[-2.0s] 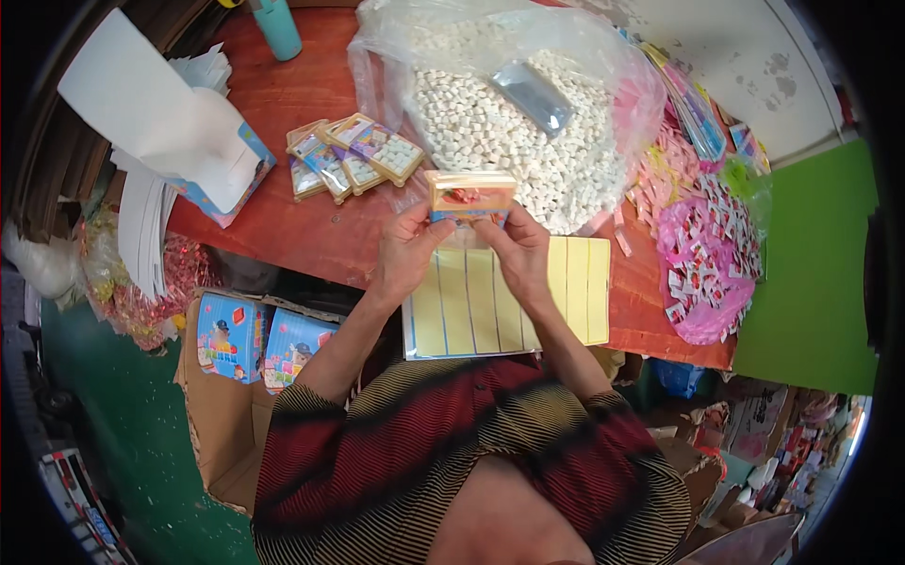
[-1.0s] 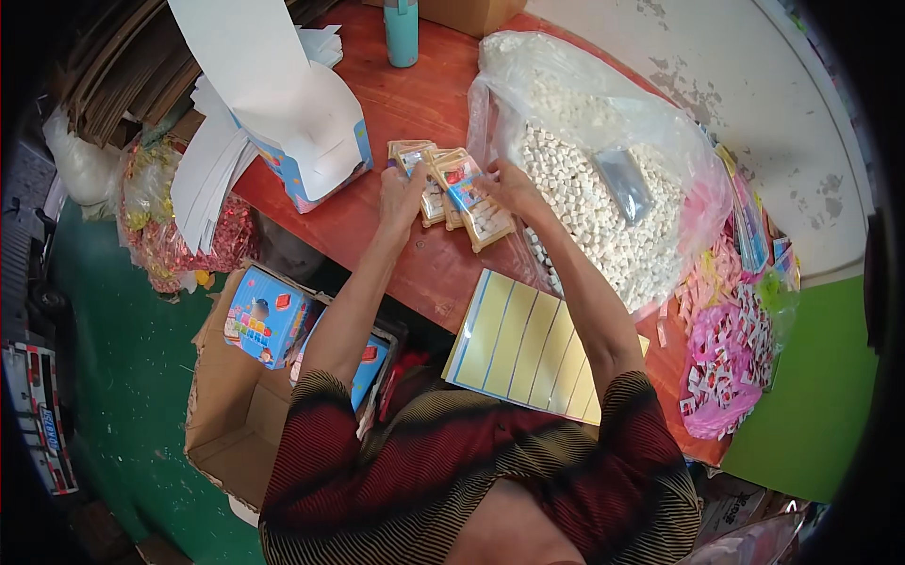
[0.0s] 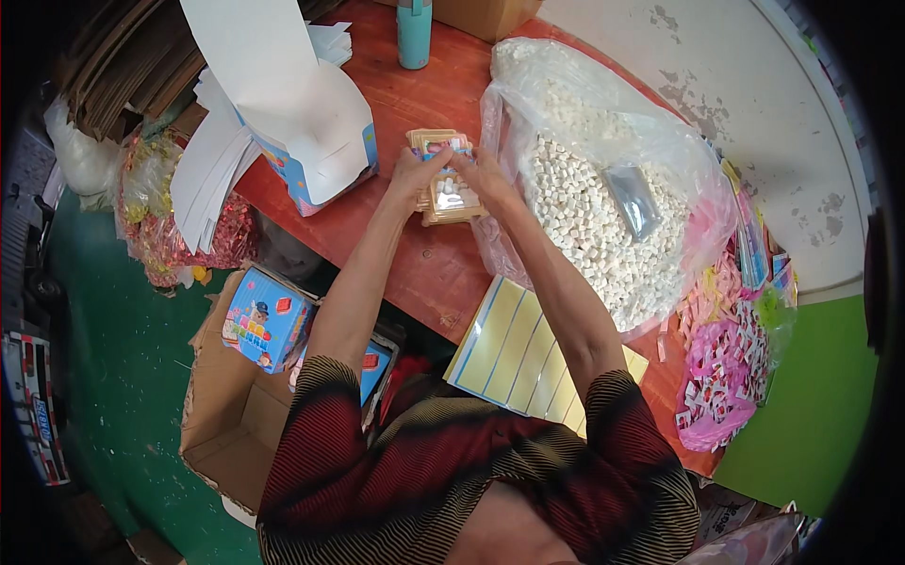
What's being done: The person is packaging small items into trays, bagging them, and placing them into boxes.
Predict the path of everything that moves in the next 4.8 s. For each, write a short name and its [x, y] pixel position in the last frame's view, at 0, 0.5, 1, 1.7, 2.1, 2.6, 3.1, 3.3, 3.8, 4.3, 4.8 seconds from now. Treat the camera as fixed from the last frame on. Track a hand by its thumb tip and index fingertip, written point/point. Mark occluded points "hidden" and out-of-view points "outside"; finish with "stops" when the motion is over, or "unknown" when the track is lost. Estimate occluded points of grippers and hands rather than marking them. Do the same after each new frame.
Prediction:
wrapped candy tray with colorful label: [448, 178] [455, 182] [459, 220] [422, 168] [377, 82] [330, 120] [349, 135] [353, 134] [351, 150] stops
bunch of wrapped candy trays: [438, 177] [445, 151] [455, 198] [421, 165] [378, 92] [332, 132] [352, 147] [357, 149] [355, 164] stops
blue display box with open white lid: [320, 141] [320, 141] [320, 141] [320, 141] [324, 141] [361, 165] [359, 164] [364, 165] stops
left hand: [441, 151]/[434, 155] [458, 175]/[436, 145] [471, 250]/[445, 190] [406, 171]/[407, 151] [302, 141]/[251, 131] [332, 187]/[293, 149] [338, 203]/[303, 160] [337, 206]/[303, 160] [330, 205]/[299, 161] [329, 193]/[299, 150] [329, 188]/[301, 149]
right hand: [449, 156]/[458, 162] [457, 179]/[465, 145] [456, 251]/[453, 195] [464, 191]/[493, 146] [411, 80]/[420, 59] [330, 121]/[354, 74] [348, 134]/[350, 104] [351, 124]/[360, 108] [360, 139]/[391, 103] [369, 147]/[368, 117] [378, 158]/[387, 147]

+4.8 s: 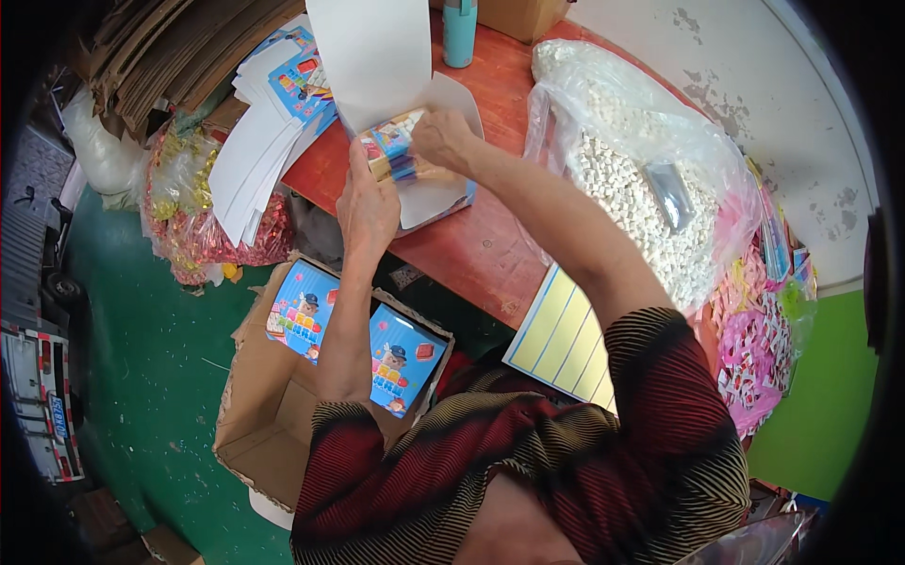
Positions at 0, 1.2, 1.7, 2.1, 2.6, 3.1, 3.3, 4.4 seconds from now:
wrapped candy tray with colorful label: [394, 140] [408, 149] [401, 139] [407, 140] [405, 152] [403, 153] [409, 151] [389, 138]
blue display box with open white lid: [417, 164] [419, 171] [418, 168] [424, 170] [419, 172] [420, 174] [411, 166] [394, 134]
left hand: [385, 181]/[355, 143] [443, 224]/[443, 219] [452, 221]/[452, 213] [456, 221]/[461, 214] [455, 228]/[456, 221] [452, 228]/[453, 224] [447, 233]/[440, 223] [557, 306]/[572, 277]
right hand: [424, 154]/[432, 144] [426, 204]/[428, 197] [432, 179]/[433, 179] [437, 171]/[439, 173] [407, 171]/[397, 153] [397, 164]/[386, 136] [375, 177]/[365, 153] [626, 312]/[638, 289]

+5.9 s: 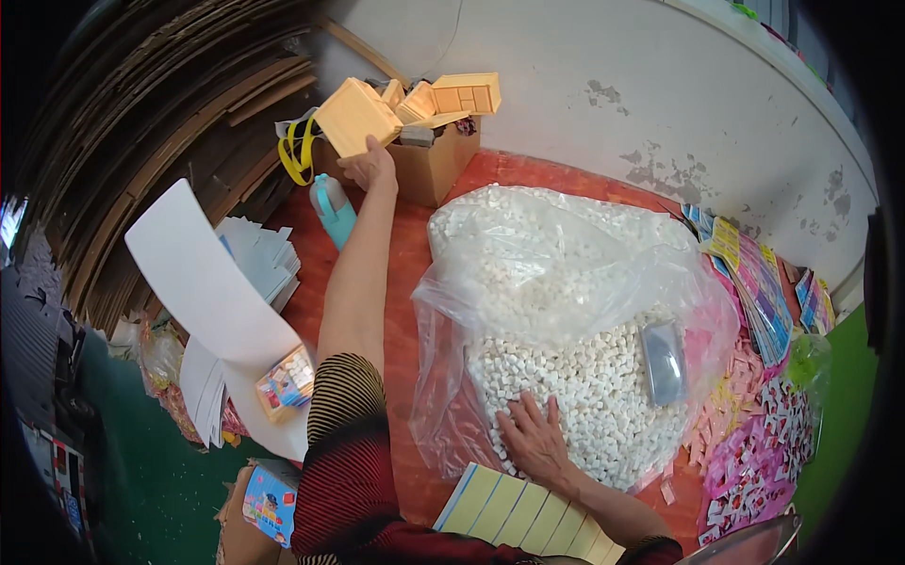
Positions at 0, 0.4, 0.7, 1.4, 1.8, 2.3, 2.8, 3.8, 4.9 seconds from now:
stack of empty orange trays: [356, 117] [359, 114] [357, 113] [357, 112] [367, 100] [438, 276] [415, 390] [390, 302] [392, 290]
stack of empty orange trays: hidden hidden hidden hidden hidden [465, 252] [453, 345] [526, 310] [469, 347]
stack of empty orange trays: hidden hidden hidden hidden hidden [492, 253] [473, 353] [554, 326] [516, 389]
left hand: [372, 139]/[339, 164] [372, 113]/[319, 143] [373, 115]/[317, 144] [354, 112]/[352, 122] [358, 108]/[359, 114] [404, 314]/[421, 284] [407, 418]/[417, 370] [375, 310]/[407, 289] [433, 352]/[436, 345]
right hand: [509, 438]/[505, 416] [509, 448]/[503, 427] [510, 456]/[502, 435] [508, 458]/[499, 436] [506, 457]/[500, 439] [538, 406]/[567, 347] [452, 417]/[497, 337] [549, 361]/[554, 319] [515, 413]/[522, 384]

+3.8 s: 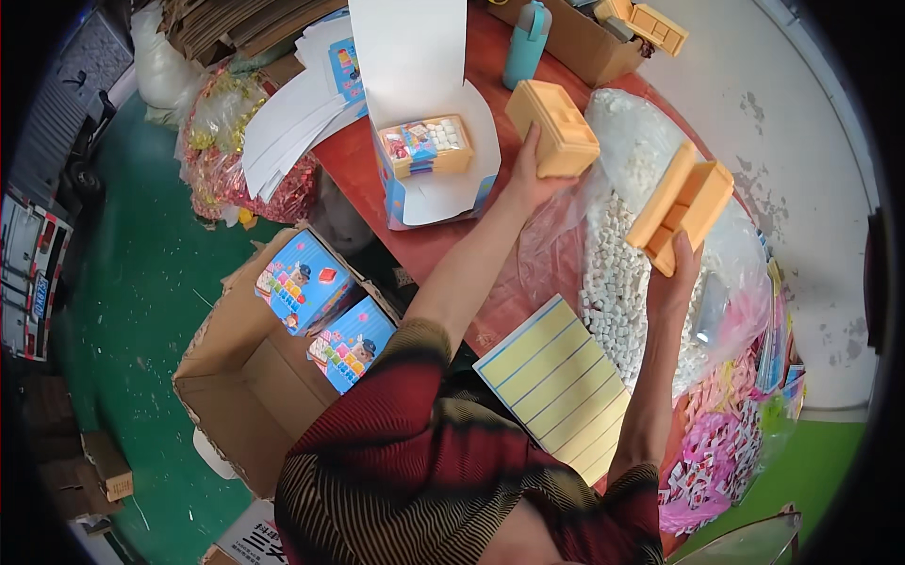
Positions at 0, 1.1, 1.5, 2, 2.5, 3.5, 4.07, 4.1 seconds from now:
stack of empty orange trays: [663, 198] [574, 208] [550, 170] stops
stack of empty orange trays: [696, 215] [625, 253] [641, 266] [546, 265] [548, 209] [536, 172] stops
left hand: [535, 125]/[561, 128] [559, 189]/[559, 187] [625, 192]/[608, 172] [556, 228]/[580, 247] [538, 171]/[567, 183] [517, 186]/[519, 195] [535, 188]/[537, 192] [541, 188]/[543, 187]
right hand: [689, 234]/[690, 214] [621, 271]/[625, 255] [640, 281]/[645, 262] [576, 326]/[591, 266] [573, 250]/[582, 233] [550, 210]/[553, 207] [556, 224]/[563, 215] [556, 231]/[564, 222]

